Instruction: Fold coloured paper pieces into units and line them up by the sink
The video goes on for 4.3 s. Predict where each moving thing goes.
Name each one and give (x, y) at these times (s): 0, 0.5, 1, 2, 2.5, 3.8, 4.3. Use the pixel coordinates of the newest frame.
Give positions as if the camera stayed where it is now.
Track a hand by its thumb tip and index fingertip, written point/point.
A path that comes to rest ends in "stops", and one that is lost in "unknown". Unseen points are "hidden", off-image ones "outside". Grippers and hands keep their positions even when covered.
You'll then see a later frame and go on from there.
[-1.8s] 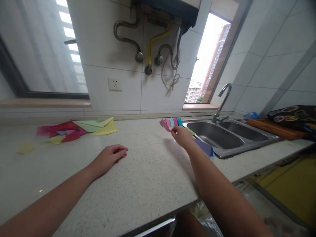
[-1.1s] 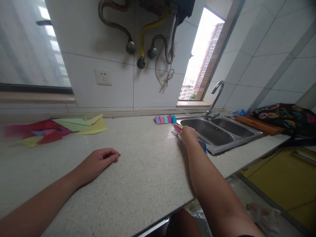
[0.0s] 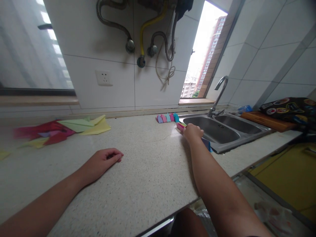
red origami crane: (57, 139) (57, 139) (57, 139) (57, 139) (55, 136) (119, 135) (123, 136)
left hand: (122, 155)/(123, 158) (123, 155)/(124, 158) (121, 155)/(126, 155) (114, 155)/(118, 154) (51, 137)/(53, 131) (110, 149)/(120, 139) (113, 147)/(116, 131)
right hand: (185, 127)/(187, 129) (140, 137)/(140, 138) (118, 152)/(118, 152) (122, 151)/(120, 153) (121, 152)/(120, 154) (123, 141)/(123, 132) (125, 138)/(123, 137)

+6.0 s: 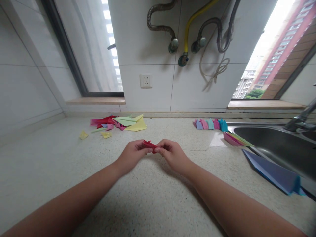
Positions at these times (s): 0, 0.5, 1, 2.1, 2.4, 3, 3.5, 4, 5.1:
right hand: (156, 149)/(156, 151) (156, 147)/(156, 150) (154, 149)/(155, 150) (157, 152)/(154, 147) (155, 153)/(153, 147) (156, 148)/(159, 145) (156, 149)/(156, 149) stops

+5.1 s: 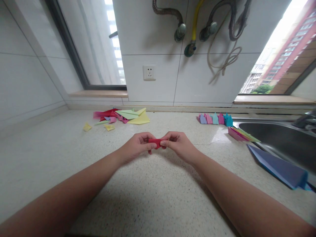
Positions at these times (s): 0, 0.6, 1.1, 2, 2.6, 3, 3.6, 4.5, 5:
left hand: (158, 146)/(157, 144) (157, 143)/(157, 145) (157, 144)/(155, 146) (154, 139)/(158, 139) (154, 139)/(154, 138) (157, 146)/(158, 142) (155, 144)/(157, 141) (156, 143)/(158, 142) (155, 143)/(157, 139)
right hand: (160, 143)/(160, 143) (160, 144)/(162, 151) (161, 146)/(165, 154) (162, 144)/(159, 137) (161, 145)/(161, 145) (161, 145)/(160, 145) (162, 145)/(162, 145) stops

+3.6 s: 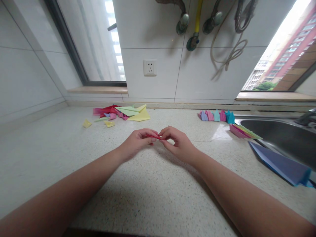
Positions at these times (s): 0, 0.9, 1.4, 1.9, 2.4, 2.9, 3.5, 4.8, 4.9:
red origami crane: (157, 137) (157, 138) (158, 135) (158, 136) (158, 137) (159, 138) (159, 135) (156, 143) (156, 143)
right hand: (163, 142)/(163, 141) (160, 140)/(160, 139) (162, 139)/(162, 139) (162, 139)/(162, 139) (160, 140)/(159, 138) (160, 140)/(161, 140) (160, 137)/(161, 140) (158, 145)/(158, 145) (157, 145)/(158, 145)

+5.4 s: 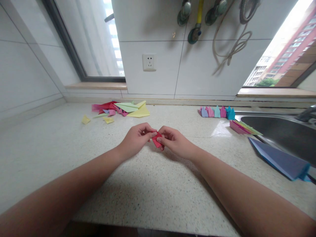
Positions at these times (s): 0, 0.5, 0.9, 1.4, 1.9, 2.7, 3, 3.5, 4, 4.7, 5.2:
red origami crane: (157, 141) (160, 136) (161, 135) (161, 135) (161, 133) (160, 142) (160, 139) (159, 136) (156, 131) (160, 134) (160, 137)
left hand: (157, 134)/(154, 135) (157, 138)/(155, 137) (155, 135)/(154, 136) (156, 133)/(153, 136) (153, 134)/(155, 133) (154, 141)/(159, 142) (157, 142)/(159, 140) (154, 137)/(156, 135) (158, 136)/(159, 133) (159, 136)/(160, 132) (158, 141)/(159, 131)
right hand: (155, 138)/(159, 140) (159, 138)/(160, 139) (160, 138)/(162, 140) (161, 137)/(162, 141) (163, 135)/(163, 136) (163, 141)/(160, 144) (163, 141)/(161, 142) (164, 138)/(162, 137) (161, 132)/(162, 130) (159, 137)/(162, 134) (163, 145)/(163, 141)

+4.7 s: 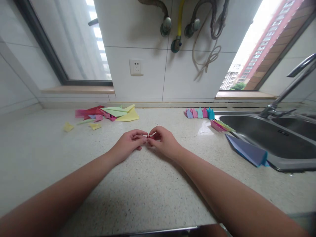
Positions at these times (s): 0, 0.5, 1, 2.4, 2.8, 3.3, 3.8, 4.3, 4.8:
red origami crane: (149, 137) (149, 140) (183, 109) (208, 113) (195, 116) (186, 125) (188, 127) stops
left hand: (148, 139)/(149, 135) (147, 143)/(148, 134) (147, 143)/(148, 136) (145, 143)/(145, 142) stops
right hand: (148, 140)/(151, 136) (152, 148)/(152, 144) (181, 115)/(185, 113) (207, 118)/(211, 114) (196, 121)/(197, 116) (190, 129)/(189, 127) (188, 126)/(187, 125) (185, 123)/(183, 123) (184, 125)/(184, 125)

